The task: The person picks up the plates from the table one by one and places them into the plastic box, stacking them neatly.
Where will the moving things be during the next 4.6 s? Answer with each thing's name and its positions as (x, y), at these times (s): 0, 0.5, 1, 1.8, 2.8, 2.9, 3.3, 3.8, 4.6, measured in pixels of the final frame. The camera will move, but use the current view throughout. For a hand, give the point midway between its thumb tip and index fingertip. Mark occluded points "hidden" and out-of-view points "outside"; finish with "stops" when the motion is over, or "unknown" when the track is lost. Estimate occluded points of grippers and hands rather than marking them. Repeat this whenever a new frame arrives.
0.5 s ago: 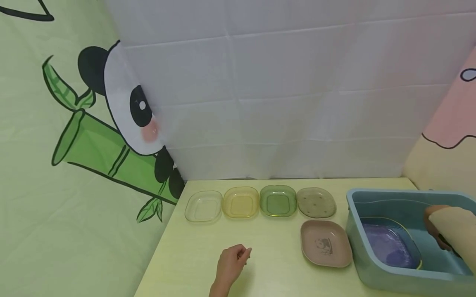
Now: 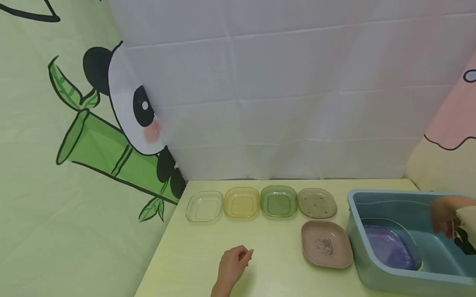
pink panda plate: (327, 244) (327, 244) (327, 244) (327, 244) (327, 244) (327, 244) (327, 244) (321, 258) (308, 235)
left hand: (245, 253) (241, 257) (238, 258) (255, 248) (283, 255) (286, 256) (290, 262) (289, 261) (278, 243)

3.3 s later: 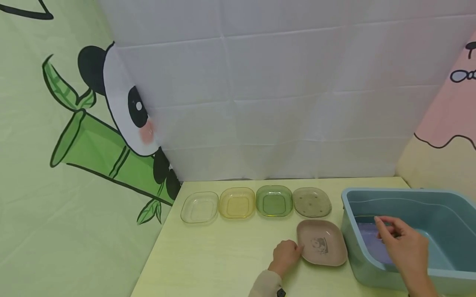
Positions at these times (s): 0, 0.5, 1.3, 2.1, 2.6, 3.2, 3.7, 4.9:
pink panda plate: (322, 243) (322, 242) (309, 222) (292, 204) (288, 211) (284, 216) (287, 216) (307, 221)
left hand: (292, 250) (292, 250) (280, 233) (261, 218) (256, 224) (251, 227) (255, 229) (273, 232)
right hand: (368, 218) (370, 219) (367, 210) (362, 210) (338, 213) (309, 223) (306, 224) (326, 233)

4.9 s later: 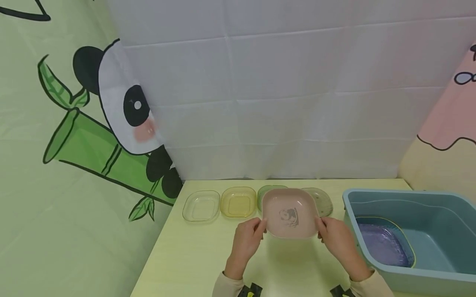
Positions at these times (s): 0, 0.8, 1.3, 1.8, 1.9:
pink panda plate: (290, 214) (300, 205) (314, 208) (338, 198) (345, 200)
left hand: (259, 225) (254, 230) (246, 238) (246, 232) (245, 232)
right hand: (309, 225) (320, 217) (334, 223) (360, 215) (367, 216)

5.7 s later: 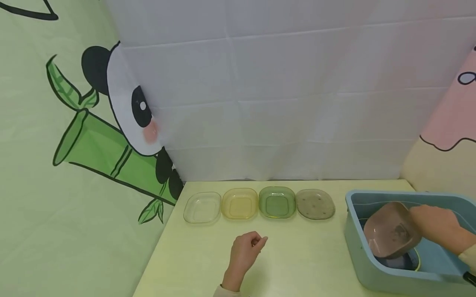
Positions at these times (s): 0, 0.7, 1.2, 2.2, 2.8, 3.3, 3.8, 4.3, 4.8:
pink panda plate: hidden hidden (392, 226) (393, 233) (394, 234) (391, 238) (392, 238) (399, 233) (399, 233)

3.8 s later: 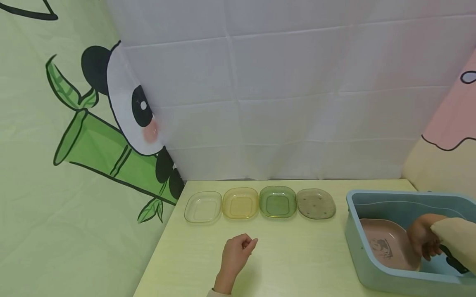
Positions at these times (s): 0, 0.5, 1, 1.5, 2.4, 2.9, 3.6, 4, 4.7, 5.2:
left hand: (249, 243) (250, 242) (248, 240) (244, 238) (240, 236) (234, 237) (228, 227) (210, 219) (199, 222) (198, 222)
right hand: (410, 257) (409, 252) (406, 232) (402, 204) (423, 186) (394, 224) (368, 228) (354, 229) (344, 229) (346, 230)

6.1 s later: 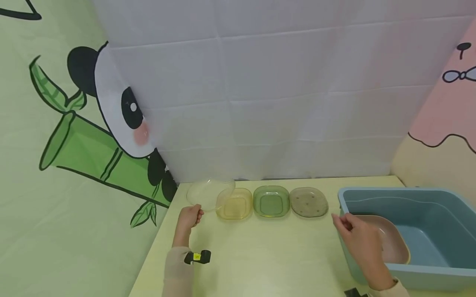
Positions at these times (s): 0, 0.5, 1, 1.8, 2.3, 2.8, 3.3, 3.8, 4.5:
clear gold-rimmed plate: (210, 194) (250, 207) (272, 225) (284, 233) (289, 234) (291, 234) (295, 226) (309, 216) (336, 207)
left hand: (196, 210) (221, 219) (235, 229) (244, 236) (250, 237) (253, 237) (251, 228) (247, 229) (247, 234)
right hand: (329, 221) (322, 218) (317, 219) (304, 224) (305, 229) (307, 228) (313, 223) (329, 213) (358, 208)

